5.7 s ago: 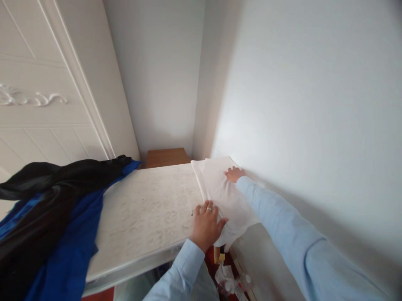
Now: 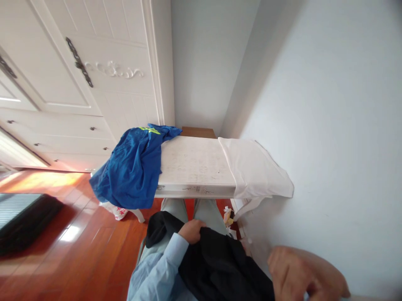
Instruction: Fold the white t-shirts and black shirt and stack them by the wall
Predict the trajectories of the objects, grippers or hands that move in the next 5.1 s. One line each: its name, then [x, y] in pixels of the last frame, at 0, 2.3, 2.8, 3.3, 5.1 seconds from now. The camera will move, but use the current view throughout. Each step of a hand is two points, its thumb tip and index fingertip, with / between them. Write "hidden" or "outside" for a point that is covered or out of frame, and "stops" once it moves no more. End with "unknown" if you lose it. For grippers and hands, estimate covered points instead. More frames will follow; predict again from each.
black collared shirt: [214, 259] [242, 187] [265, 217] [218, 217] [234, 106]
left hand: [203, 236]/[207, 236] [105, 88]/[106, 80] [142, 91]/[122, 79] [229, 113]/[200, 92] outside/[131, 19]

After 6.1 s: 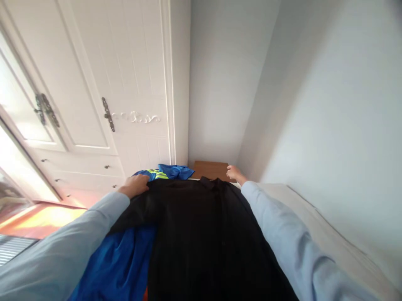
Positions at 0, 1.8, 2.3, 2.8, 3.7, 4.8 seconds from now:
black collared shirt: [204, 238] [218, 238] [220, 237] [217, 237] [220, 242] [225, 249]
left hand: [147, 188]/[146, 185] [220, 207]/[212, 194] [219, 206]/[211, 194] unknown

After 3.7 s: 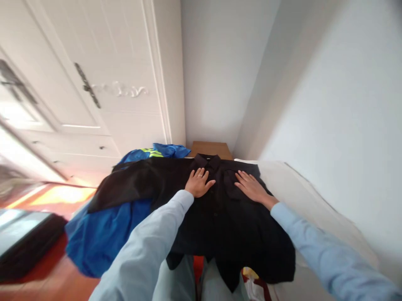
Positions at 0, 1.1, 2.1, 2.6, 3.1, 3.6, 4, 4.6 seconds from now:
black collared shirt: [214, 213] [216, 219] [213, 212] [203, 211] [212, 220] [219, 222] [222, 216] [220, 223]
left hand: [213, 182]/[208, 173] [177, 154]/[177, 147] [191, 202]/[187, 188] [191, 202]/[188, 189] [191, 203]/[188, 202] [207, 205]/[207, 193] [206, 190]/[202, 177] [213, 196]/[213, 184]
right hand: [235, 184]/[235, 175] [236, 186]/[233, 180] [201, 166]/[201, 165] [170, 159]/[171, 159] [202, 190]/[196, 178] [213, 180]/[211, 170] [238, 195]/[233, 191] [215, 195]/[210, 179]

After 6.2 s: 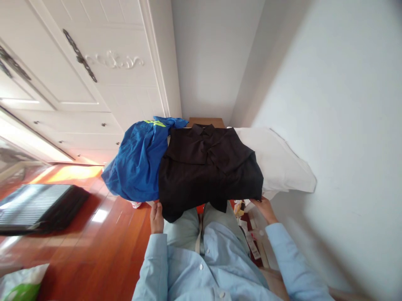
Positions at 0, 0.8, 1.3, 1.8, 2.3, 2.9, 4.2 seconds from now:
black collared shirt: [209, 171] [213, 195] [211, 169] [210, 147] [210, 154] [209, 155] [200, 148]
left hand: [159, 201]/[163, 200] [153, 213]/[152, 203] unknown
right hand: [250, 199]/[251, 198] [280, 220]/[273, 216] unknown

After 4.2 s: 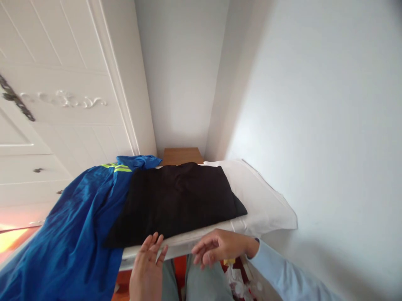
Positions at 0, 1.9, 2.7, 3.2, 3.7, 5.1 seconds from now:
black collared shirt: [176, 201] [180, 202] [260, 160] [249, 198] [251, 203] [248, 201]
left hand: [149, 244]/[150, 233] [134, 214]/[136, 218] [197, 131]/[197, 131] unknown
right hand: [200, 255]/[190, 247] [207, 179]/[208, 177] [287, 132]/[282, 125] [280, 213]/[280, 212] [288, 235]/[287, 235] [225, 165]/[224, 164]

